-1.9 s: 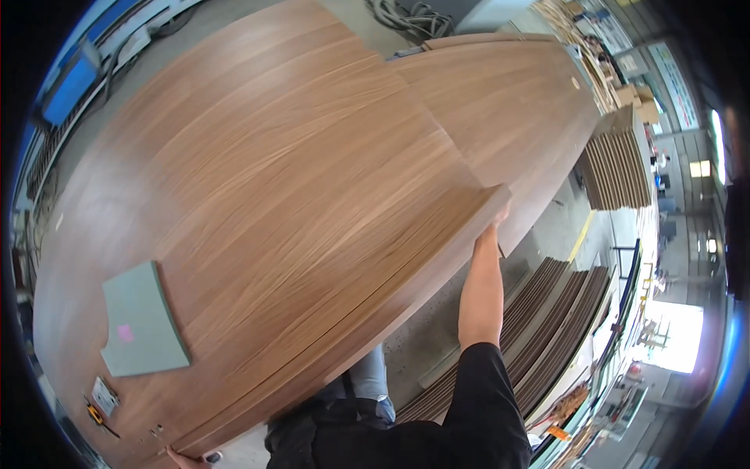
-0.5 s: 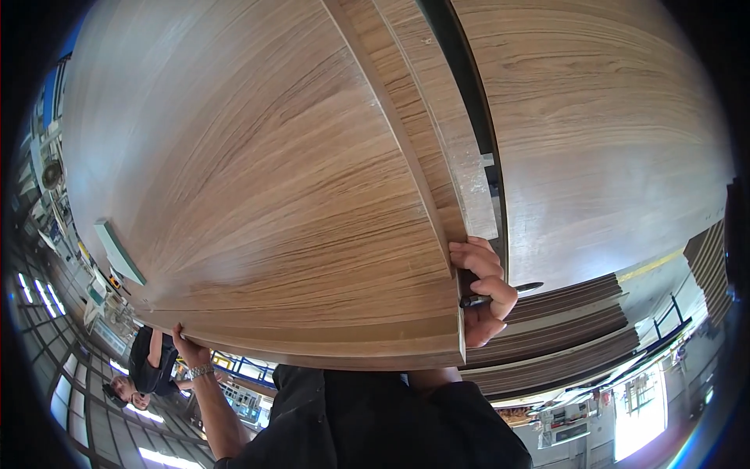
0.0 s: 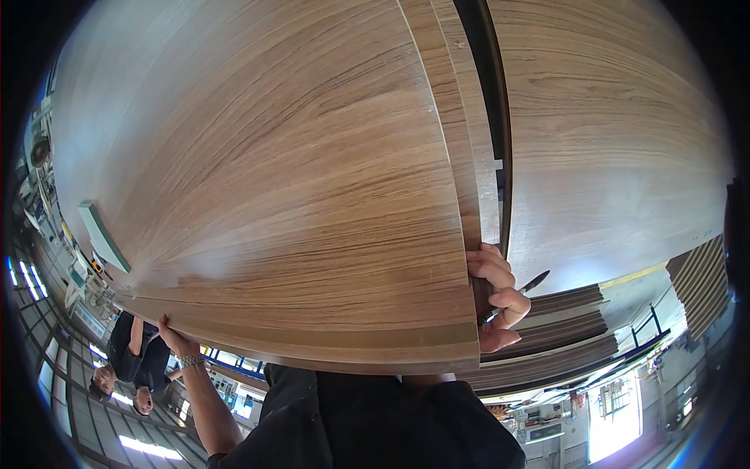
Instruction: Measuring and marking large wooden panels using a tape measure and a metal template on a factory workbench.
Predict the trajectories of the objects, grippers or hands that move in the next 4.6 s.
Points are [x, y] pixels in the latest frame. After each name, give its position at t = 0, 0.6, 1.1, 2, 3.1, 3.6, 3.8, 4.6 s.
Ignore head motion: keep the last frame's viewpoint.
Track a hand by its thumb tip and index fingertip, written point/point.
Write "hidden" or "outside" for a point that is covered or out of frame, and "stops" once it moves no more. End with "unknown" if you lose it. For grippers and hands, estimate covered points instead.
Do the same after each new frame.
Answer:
long wooden door frame piece: [287, 345] [290, 344] [282, 339] [187, 301] [145, 303] [139, 305] [141, 306] [158, 298]
black pen: [516, 297] [518, 296] [517, 295] hidden [123, 294] [126, 309] [127, 311] [127, 294]
left hand: [163, 314]/[169, 303] [163, 314]/[169, 306] [163, 315]/[168, 305] [169, 293]/[194, 282] [144, 310]/[123, 300] [136, 304]/[130, 301] [138, 305]/[132, 304] [144, 301]/[132, 303]
right hand: [521, 345]/[493, 294] [525, 342]/[492, 297] [520, 339]/[490, 291] [561, 230]/[600, 206] [116, 294]/[122, 286] [121, 316]/[122, 303] [121, 326]/[121, 312] [130, 294]/[132, 284]

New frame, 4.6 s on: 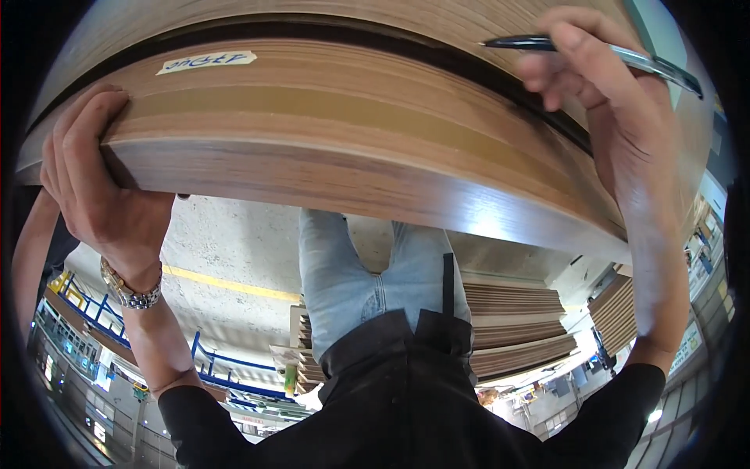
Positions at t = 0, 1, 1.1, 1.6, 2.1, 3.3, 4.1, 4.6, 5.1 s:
long wooden door frame piece: [352, 141] [340, 132] [339, 131] [344, 133] [407, 132] [554, 208] [646, 255] stops
black pen: [604, 55] hidden hidden [600, 62] [640, 268] [648, 312] [658, 255] stops
left hand: [158, 131]/[119, 90] [173, 139]/[128, 101] [174, 138]/[128, 99] [163, 131]/[125, 94] [139, 137]/[125, 81] [276, 132]/[239, 25] [640, 255]/[644, 227] stops

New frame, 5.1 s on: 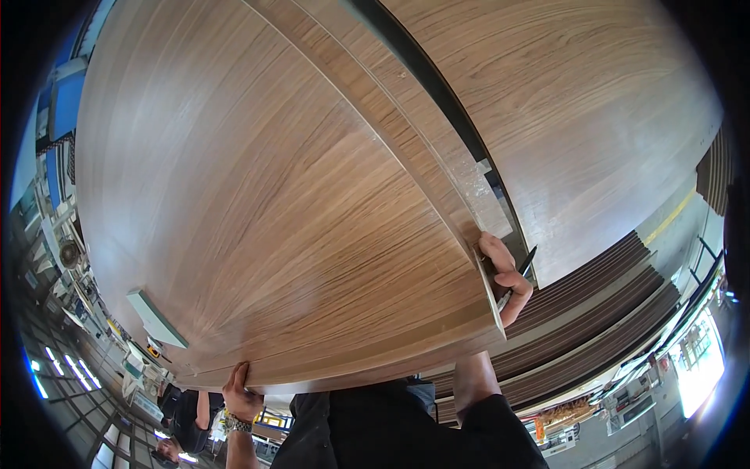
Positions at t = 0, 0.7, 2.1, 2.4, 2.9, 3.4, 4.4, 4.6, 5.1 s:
long wooden door frame piece: [340, 363] [260, 365] [199, 383] [202, 382] stops
black pen: [518, 277] hidden [180, 361] [194, 368] [198, 365] [200, 364] [200, 365] [179, 375] [222, 384]
left hand: [253, 387]/[246, 364] [269, 378]/[258, 361] [203, 383]/[195, 377] stops
right hand: [477, 284]/[497, 277] [574, 229]/[566, 204] [183, 360]/[186, 356] [199, 370]/[200, 366] [201, 368]/[202, 366] [203, 368]/[205, 367] [203, 369]/[204, 368] [181, 369]/[183, 363] [233, 387]/[218, 376]

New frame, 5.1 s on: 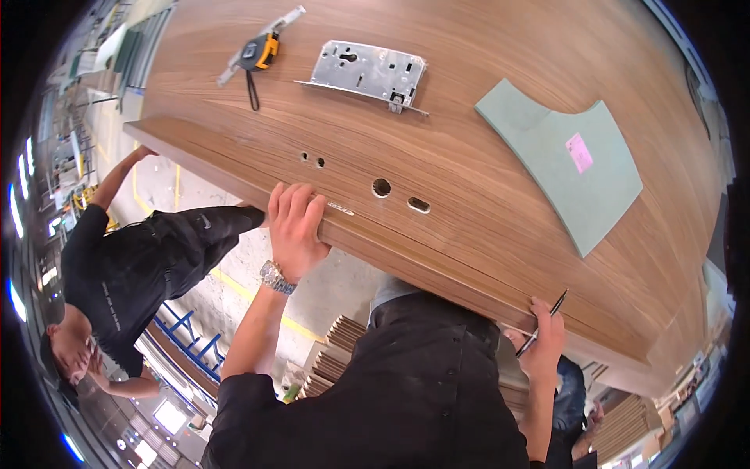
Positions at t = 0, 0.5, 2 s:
black pen: [541, 324] [525, 335] [537, 322]
left hand: [322, 227]/[325, 202] [242, 200]/[246, 198] [229, 176]/[240, 165]
right hand: [517, 329]/[535, 307] [505, 337]/[524, 313] [527, 318]/[540, 301]

